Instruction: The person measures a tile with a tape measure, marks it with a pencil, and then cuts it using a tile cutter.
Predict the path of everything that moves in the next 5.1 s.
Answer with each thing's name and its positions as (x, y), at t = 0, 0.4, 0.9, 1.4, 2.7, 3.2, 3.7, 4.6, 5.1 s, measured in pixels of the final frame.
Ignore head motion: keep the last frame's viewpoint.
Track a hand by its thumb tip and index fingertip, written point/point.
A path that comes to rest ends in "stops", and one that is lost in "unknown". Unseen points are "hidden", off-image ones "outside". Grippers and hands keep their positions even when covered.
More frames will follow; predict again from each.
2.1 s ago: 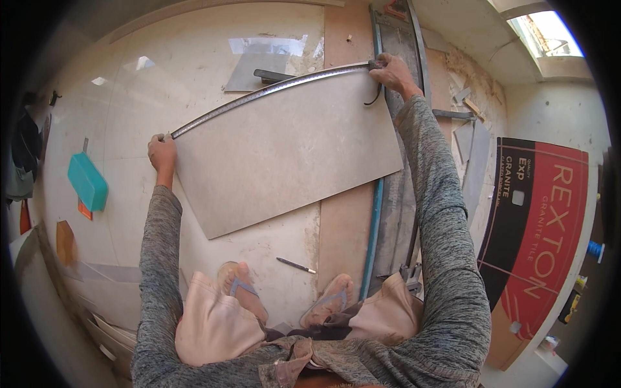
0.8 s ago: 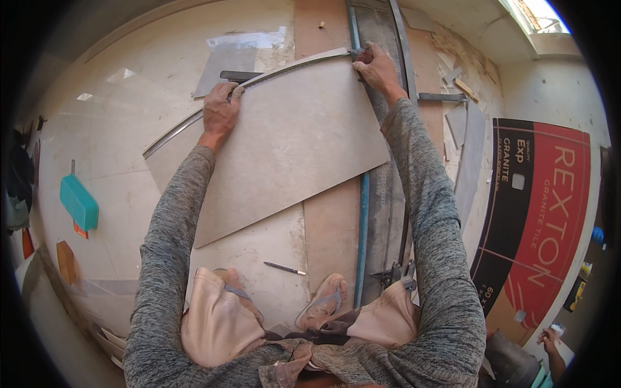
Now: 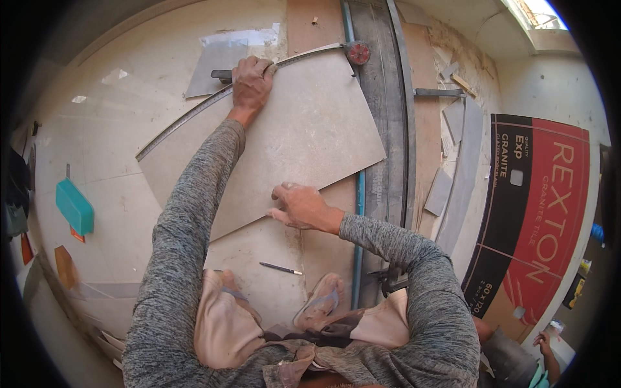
black pencil with white end: (280, 268) (280, 268) (268, 264) (341, 89) (354, 52) (350, 54) (348, 54) (368, 55) (362, 62)
left hand: (275, 67)/(272, 65) (274, 67)/(270, 65) (273, 67)/(269, 65) (273, 68)/(269, 66) (308, 53)/(303, 51) (306, 52)/(301, 51) (305, 52)/(300, 52) (308, 51)/(302, 51) (314, 58)/(308, 57)
right hand: (272, 213)/(282, 199) (275, 256)/(278, 247) (272, 271)/(276, 261) (344, 71)/(341, 69) (338, 51)/(340, 50) (335, 53)/(340, 50) (333, 52)/(338, 51) (353, 46)/(366, 40) (352, 61)/(378, 51)

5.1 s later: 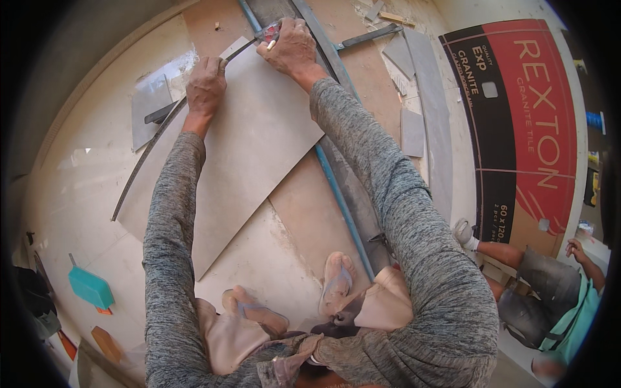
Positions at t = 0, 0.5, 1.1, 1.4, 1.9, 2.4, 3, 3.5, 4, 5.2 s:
red and silver tape measure: (270, 34) (318, 96) (321, 118) (320, 118) (319, 119) (339, 114) (359, 101) (359, 101) (359, 101) (300, 155)
black pencil with white end: (273, 43) (322, 108) (325, 137) (323, 135) (321, 136) (352, 167) (347, 153) (348, 148) (346, 148) (320, 174)
left hand: (225, 62)/(220, 63) (282, 124)/(278, 124) (300, 134)/(294, 129) (303, 132)/(297, 126) (318, 126)/(318, 109) (328, 118)/(336, 96) (339, 109)/(343, 94) (340, 111)/(343, 97) (339, 110)/(342, 98) (282, 165)/(290, 142)
right hand: (263, 46)/(285, 24) (315, 104)/(329, 82) (314, 125)/(331, 105) (315, 125)/(329, 106) (322, 120)/(328, 107) (339, 155)/(341, 142) (332, 142)/(333, 137) (333, 139)/(334, 133) (333, 137)/(334, 132) (316, 157)/(304, 154)

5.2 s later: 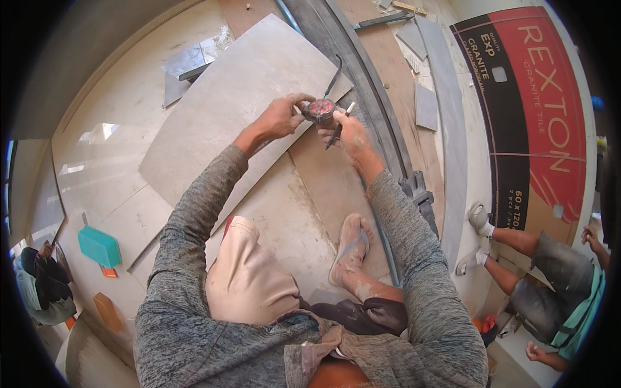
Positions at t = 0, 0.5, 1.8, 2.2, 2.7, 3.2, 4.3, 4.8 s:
large beige granite tile: (243, 112) (243, 112) (238, 114) (242, 88) (245, 70) (244, 48) (236, 41) (234, 38)
red and silver tape measure: (321, 111) (232, 209) (170, 239) stops
black pencil with white end: (340, 126) (261, 202) (260, 225) stops
left hand: (304, 120)/(312, 100) (247, 216)/(239, 201) (167, 187)/(172, 189) (165, 149)/(168, 153) (156, 120)/(159, 126) (153, 93)/(154, 100) (144, 87)/(145, 94) (144, 79)/(146, 87)
right hand: (336, 113)/(325, 112) (284, 201)/(283, 197) (349, 75)/(351, 80) (353, 71)/(354, 61) (354, 66)/(354, 50) (342, 46)/(344, 35) (331, 40)/(335, 26) (332, 39)/(336, 26)

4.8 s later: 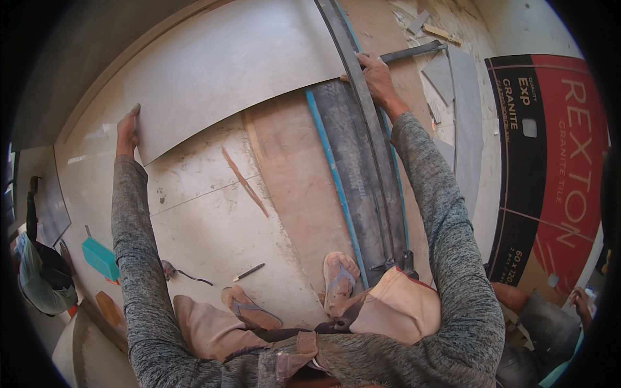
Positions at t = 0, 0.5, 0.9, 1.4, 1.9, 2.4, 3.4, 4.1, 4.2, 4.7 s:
left hand: (138, 103)/(142, 109) (142, 98)/(145, 104) (140, 109)/(135, 115) (136, 114)/(128, 122) stops

